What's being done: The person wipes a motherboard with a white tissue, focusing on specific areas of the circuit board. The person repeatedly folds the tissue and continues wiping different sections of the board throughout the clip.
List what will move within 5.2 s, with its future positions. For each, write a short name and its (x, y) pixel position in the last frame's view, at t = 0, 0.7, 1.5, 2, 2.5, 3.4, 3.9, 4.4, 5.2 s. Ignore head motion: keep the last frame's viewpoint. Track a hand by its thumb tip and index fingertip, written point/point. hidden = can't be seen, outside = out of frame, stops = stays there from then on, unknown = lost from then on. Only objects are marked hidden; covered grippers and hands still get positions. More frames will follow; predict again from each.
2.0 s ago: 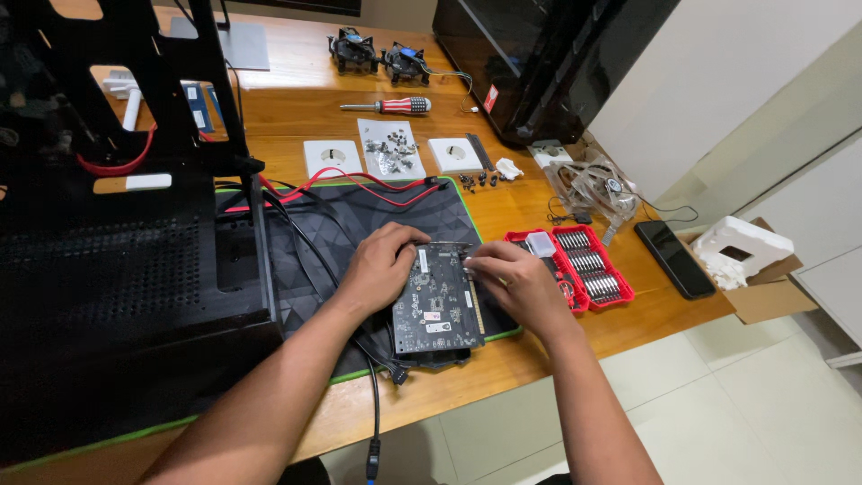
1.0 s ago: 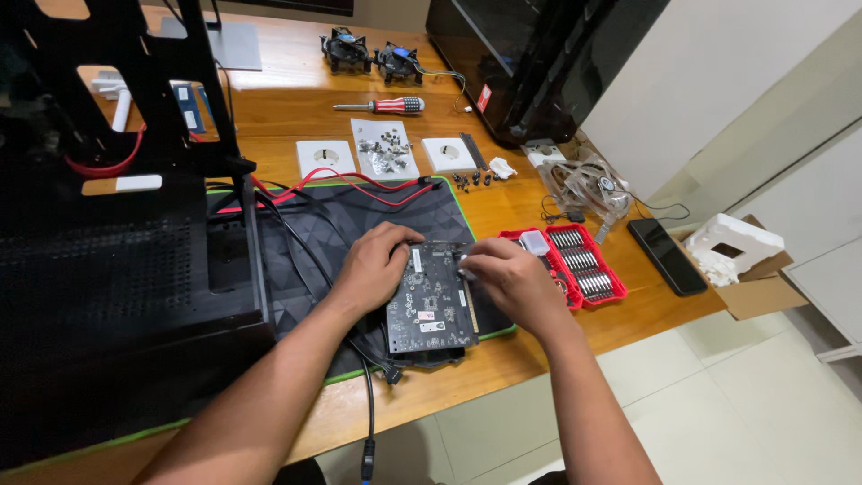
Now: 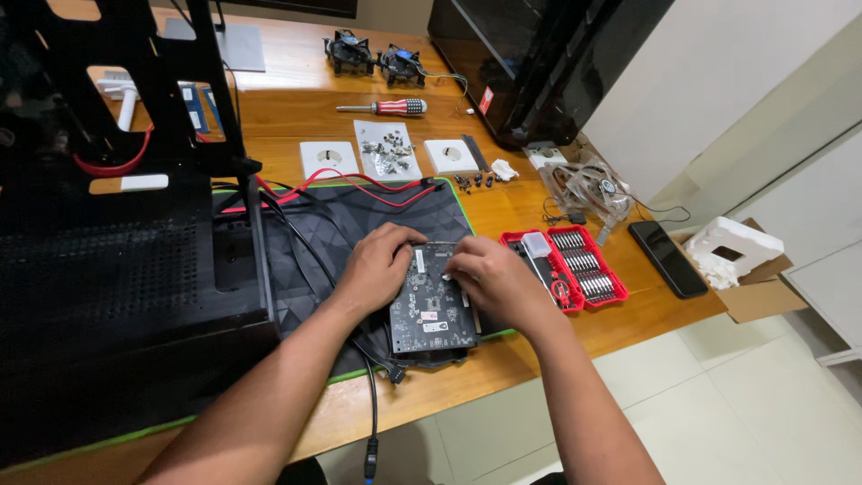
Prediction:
right hand: (456, 276)/(452, 275) (462, 282)/(459, 282) (455, 280)/(456, 279) (462, 294)/(463, 290) (463, 293)/(466, 292) (463, 290)/(466, 290) (454, 284)/(456, 288) (461, 288)/(458, 287) (462, 300)/(466, 305)

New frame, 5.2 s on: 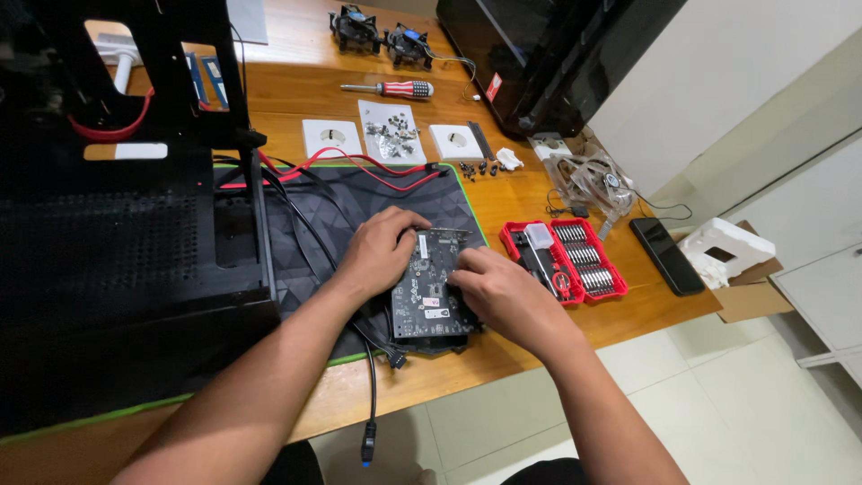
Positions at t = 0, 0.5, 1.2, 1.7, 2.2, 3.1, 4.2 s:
right hand: (465, 287)/(469, 293) (470, 288)/(466, 296) (469, 283)/(471, 290) (462, 275)/(457, 280) (468, 274)/(462, 272) (472, 270)/(463, 264) (472, 268)/(464, 267)

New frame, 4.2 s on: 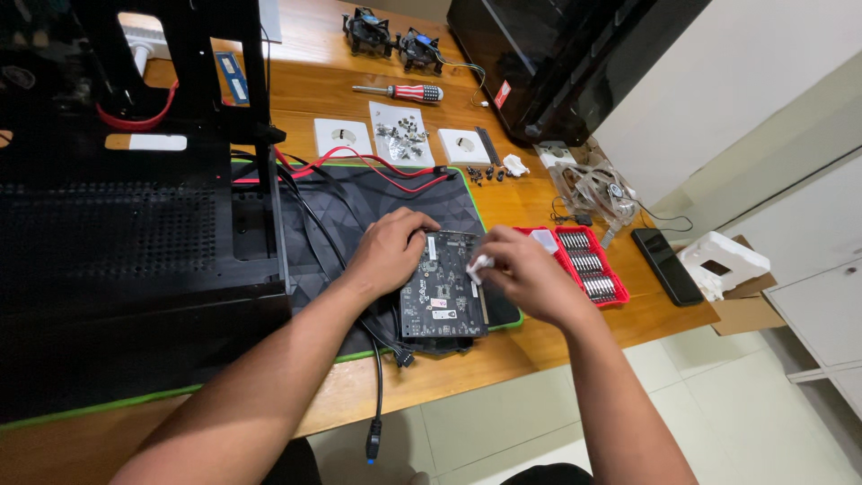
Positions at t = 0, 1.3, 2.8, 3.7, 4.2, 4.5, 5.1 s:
white tissue: (477, 267) (471, 269) (481, 313) (472, 288) (472, 281) (469, 272) (465, 267)
right hand: (480, 270)/(472, 269) (476, 275)/(472, 267) (489, 319)/(481, 311) (481, 297)/(473, 287) (481, 288)/(474, 279) (474, 278)/(481, 275) (467, 280)/(485, 281)

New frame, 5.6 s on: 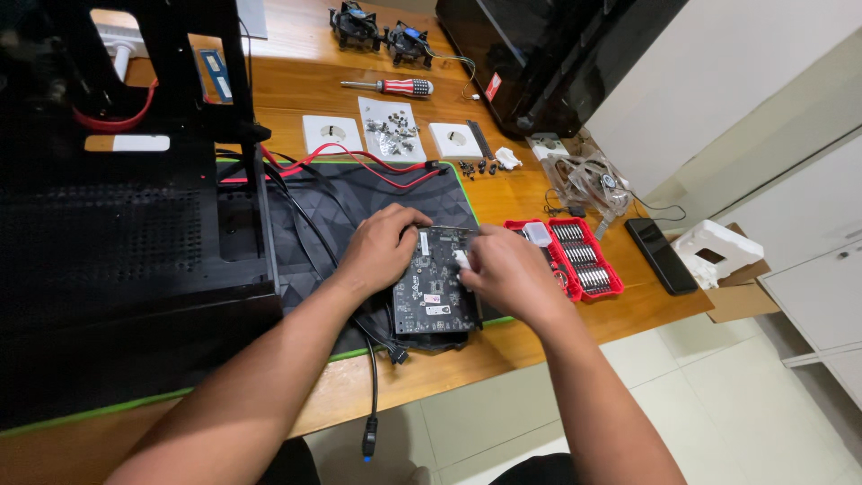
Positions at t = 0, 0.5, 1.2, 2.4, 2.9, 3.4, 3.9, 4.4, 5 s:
white tissue: (461, 260) (458, 271) (463, 285) (449, 286) (469, 275) (468, 271) (458, 281) (457, 287) (455, 291)
right hand: (462, 273)/(483, 276) (460, 286)/(481, 286) (471, 295)/(462, 285) (463, 290)/(460, 300) (475, 275)/(479, 259) (462, 285)/(472, 237) (452, 293)/(457, 281) (456, 292)/(459, 283) (453, 300)/(460, 291)

